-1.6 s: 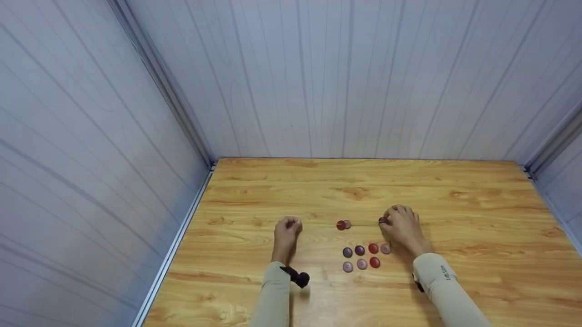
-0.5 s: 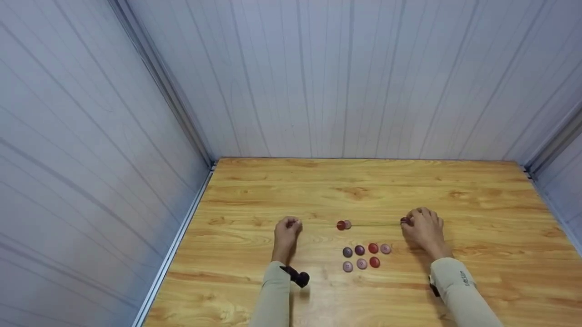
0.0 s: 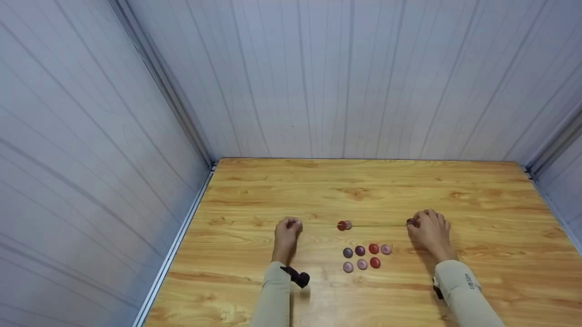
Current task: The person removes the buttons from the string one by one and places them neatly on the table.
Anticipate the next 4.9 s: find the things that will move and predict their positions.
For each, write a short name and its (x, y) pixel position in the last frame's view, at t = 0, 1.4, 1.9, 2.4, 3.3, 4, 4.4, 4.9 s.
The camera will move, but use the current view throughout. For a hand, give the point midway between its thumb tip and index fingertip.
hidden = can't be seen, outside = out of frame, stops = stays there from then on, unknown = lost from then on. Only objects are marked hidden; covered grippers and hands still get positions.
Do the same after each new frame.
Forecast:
dark purple button: (411, 222) (420, 225) (409, 227) (399, 237) (390, 257) (388, 261) stops
right hand: (409, 221) (418, 223) (407, 227) (396, 236) (387, 258) (384, 257) (384, 258) (380, 243)

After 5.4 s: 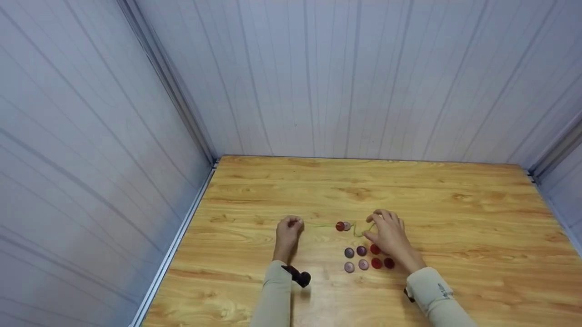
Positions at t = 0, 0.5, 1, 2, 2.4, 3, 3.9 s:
pink button: (346, 226) (346, 226) (347, 226) (354, 225) (363, 222) (375, 221) (390, 220)
thin green string: (351, 226) (330, 227) (325, 226) (330, 225) (334, 224) (338, 224) (351, 223)
right hand: (362, 226) (351, 222) (342, 224) (351, 222) (360, 219) (373, 217) (387, 218)

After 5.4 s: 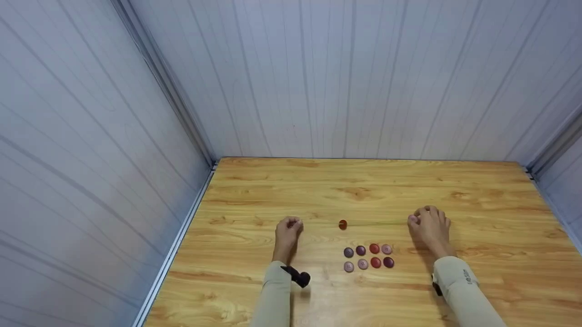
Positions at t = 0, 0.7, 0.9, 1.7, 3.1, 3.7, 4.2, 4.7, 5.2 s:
pink button: (412, 219) (419, 221) (421, 221) (415, 224) (398, 247) (399, 248) hidden hidden hidden
thin green string: (355, 223) (358, 224) (358, 224) (345, 229) stops
right hand: (410, 216) (417, 218) (418, 218) (413, 222) (395, 244) (395, 244) (385, 229) (359, 221) (348, 221)

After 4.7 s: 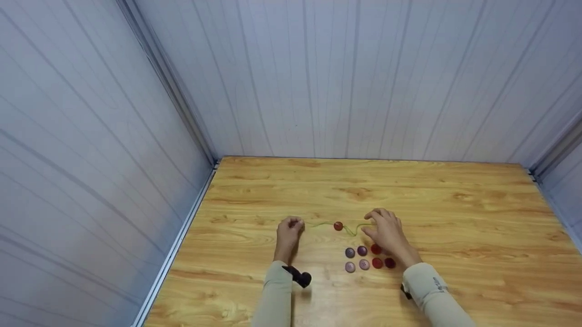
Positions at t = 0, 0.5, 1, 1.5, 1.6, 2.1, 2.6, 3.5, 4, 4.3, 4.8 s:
red button: (338, 226) (338, 226) (338, 226) (339, 225) (338, 226) (338, 226) (338, 225) (350, 221) (361, 220) (366, 219) (378, 219)
thin green string: (346, 229) (346, 228) (328, 224) (328, 224) (328, 224) (328, 224) (328, 224) (329, 222) (333, 221) (336, 222) (341, 221)
right hand: (361, 222) (350, 221) (340, 221) (336, 223) (335, 223) (335, 224) (336, 223) (346, 220) (358, 218) (363, 218) (374, 218)

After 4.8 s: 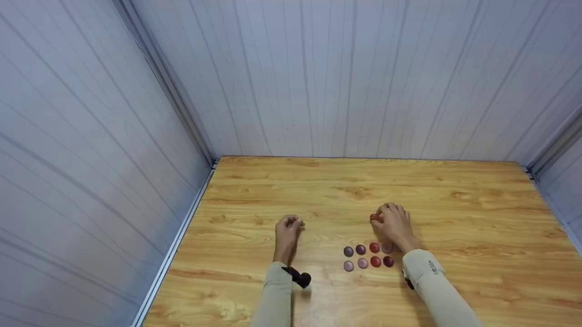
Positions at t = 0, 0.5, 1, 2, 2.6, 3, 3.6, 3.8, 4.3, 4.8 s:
red button: (375, 217) (385, 217) (393, 216) (411, 216) (415, 218) (417, 218) (422, 219) (421, 220) (415, 224) (405, 235)
thin green string: (339, 220) (345, 219) (349, 219) (356, 219) (358, 220) (358, 220) (327, 221) (327, 220) (324, 220) (321, 221)
left hand: (298, 218) (298, 218) (298, 218) (298, 217) (298, 217) (298, 217) (298, 217) (297, 217) (290, 217) (281, 220)
right hand: (372, 217) (383, 217) (392, 216) (409, 216) (415, 217) (415, 218) (420, 218) (419, 219) (413, 223) (404, 235)

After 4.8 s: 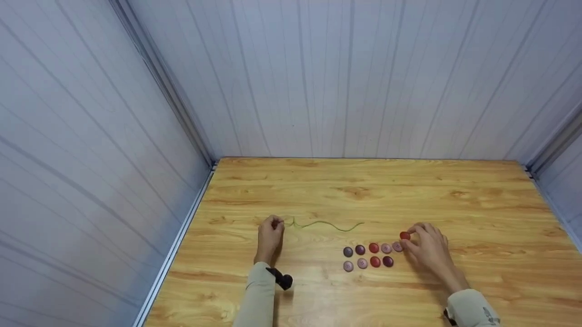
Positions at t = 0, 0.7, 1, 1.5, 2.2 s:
red button: (405, 235) (405, 254) (403, 259) stops
right hand: (403, 235) (404, 254) (400, 258) stops

